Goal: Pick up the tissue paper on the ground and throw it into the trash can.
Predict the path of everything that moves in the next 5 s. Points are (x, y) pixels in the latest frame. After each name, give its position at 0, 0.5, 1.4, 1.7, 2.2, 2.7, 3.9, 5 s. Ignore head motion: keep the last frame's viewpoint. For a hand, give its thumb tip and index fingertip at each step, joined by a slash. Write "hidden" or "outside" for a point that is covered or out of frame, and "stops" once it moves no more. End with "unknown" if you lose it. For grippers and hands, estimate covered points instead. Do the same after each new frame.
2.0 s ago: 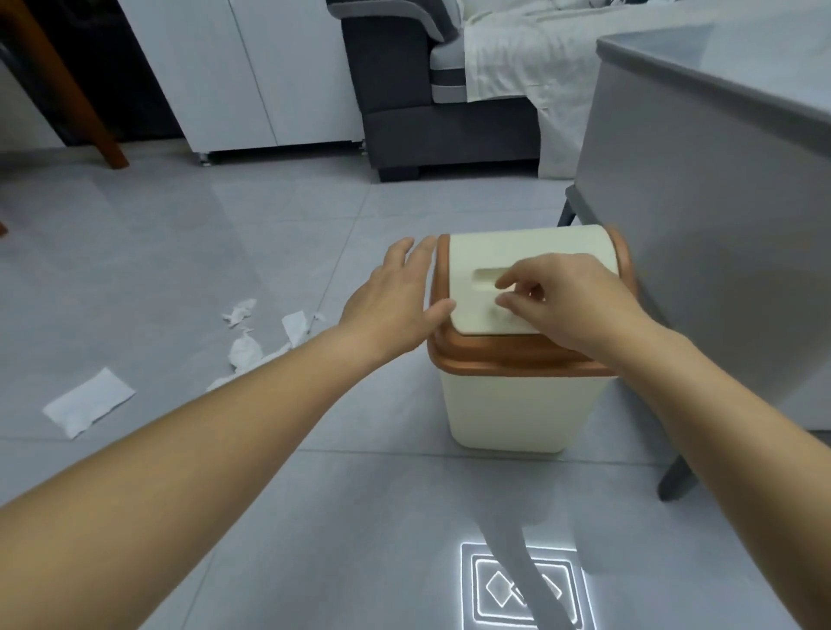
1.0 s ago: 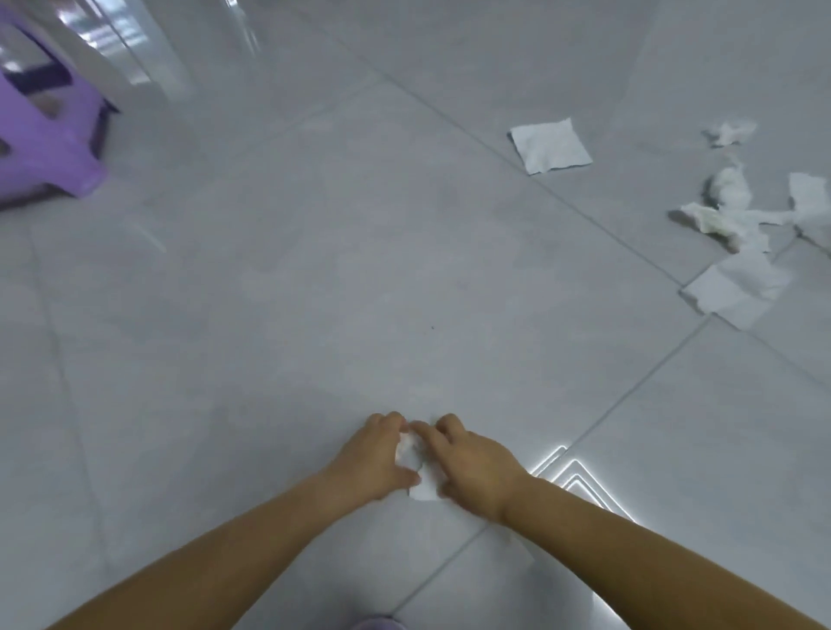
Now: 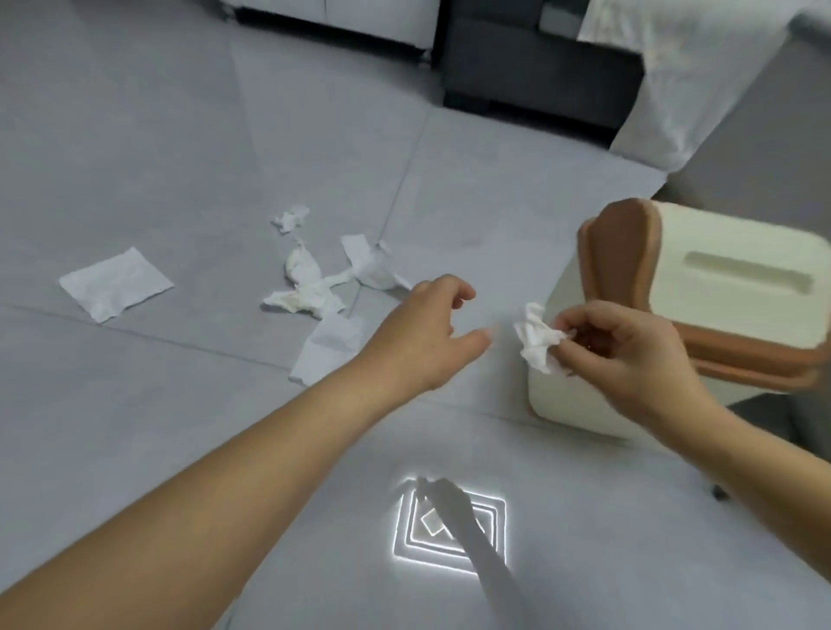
cream swing lid of trash can: (740, 275) (755, 239) (759, 204) (644, 172) (644, 172) (644, 172) (644, 172) (737, 184)
small crumpled white tissue scraps: (538, 338) (723, 302) hidden hidden hidden hidden hidden hidden
flat white tissue sheet: (327, 348) (327, 348) (327, 348) (327, 348) (327, 348) (354, 298) (481, 236) (626, 265)
folded white tissue strip: (370, 264) (370, 264) (370, 264) (370, 264) (370, 264) (370, 264) (484, 245) (614, 273)
left hand: (493, 327)/(475, 288) (675, 281)/(695, 193) (640, 252)/(649, 166) (432, 244)/(447, 178) (250, 314)/(243, 284) (247, 308)/(238, 285) (424, 241)/(427, 199) (610, 256)/(686, 165)
right hand: (547, 349)/(549, 345) (710, 317)/(695, 307) (679, 290)/(666, 273) (614, 234)/(617, 249) (317, 344)/(332, 313) (351, 288)/(355, 282) (504, 247)/(479, 243) (635, 291)/(619, 272)

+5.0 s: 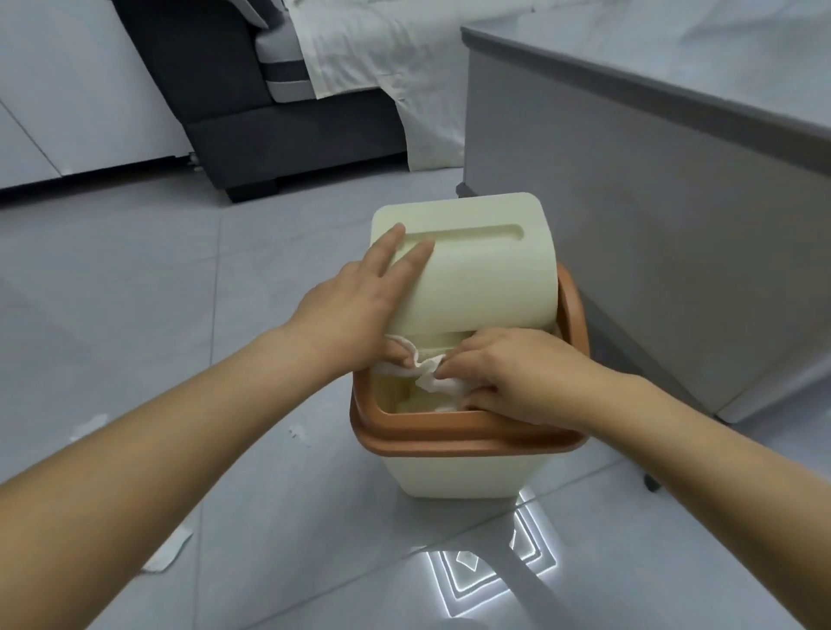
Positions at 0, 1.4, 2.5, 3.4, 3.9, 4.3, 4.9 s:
cream swing lid of trash can: (467, 266) (430, 314) (356, 350) stops
small crumpled white tissue: (88, 426) (88, 426) (88, 426) (88, 426) (88, 426) (101, 459) hidden
large twisted white tissue: (166, 551) (166, 551) (166, 551) (166, 551) (166, 551) (166, 551) (151, 538)
left hand: (414, 355)/(428, 235) (411, 360)/(401, 249) (328, 409)/(309, 288) outside (64, 608)/(30, 571) (64, 606)/(36, 564) (74, 609)/(43, 567)
right hand: (450, 397)/(429, 373) (387, 416)/(433, 443) (384, 381)/(393, 308) (80, 524)/(81, 488) (115, 470)/(76, 415) (110, 461)/(102, 453) (146, 571)/(122, 559)

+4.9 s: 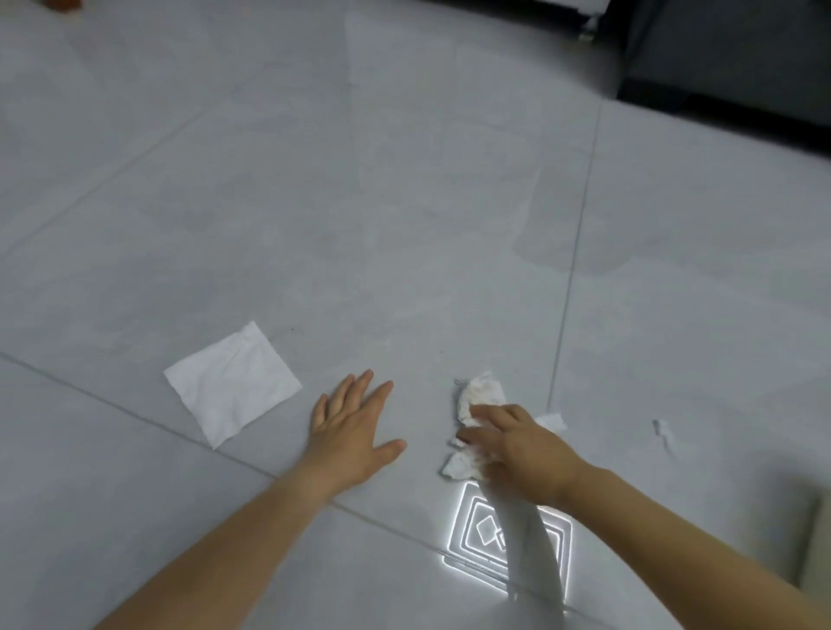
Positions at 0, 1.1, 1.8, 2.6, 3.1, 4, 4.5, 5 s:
large twisted white tissue: (478, 422) outside outside hidden hidden hidden hidden hidden
square white tissue sheet: (232, 383) (232, 383) (232, 383) (232, 383) (232, 383) (240, 368) (462, 436) outside
left hand: (403, 435)/(387, 375) outside outside outside (770, 387)/(764, 325) (255, 389)/(235, 354) (427, 440)/(445, 435) outside
right hand: (480, 459)/(456, 425) outside outside outside outside/(827, 473) (583, 451)/(572, 448) (549, 462)/(550, 466) outside

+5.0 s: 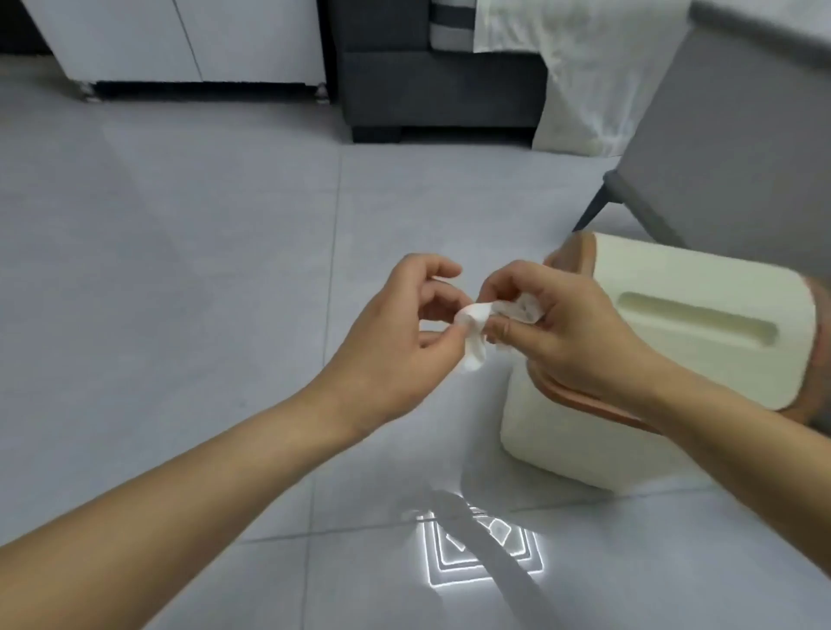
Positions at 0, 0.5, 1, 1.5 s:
cream swing lid of trash can: (701, 314) (694, 267) (686, 256) (662, 307)
square white tissue sheet: (486, 325) (663, 340) (644, 371) hidden
left hand: (478, 318)/(470, 274) (618, 313)/(638, 220) (597, 301)/(629, 209) (598, 290)/(543, 237)
right hand: (478, 323)/(481, 306) (653, 328)/(642, 319) (670, 354)/(650, 361) (744, 369)/(774, 321)

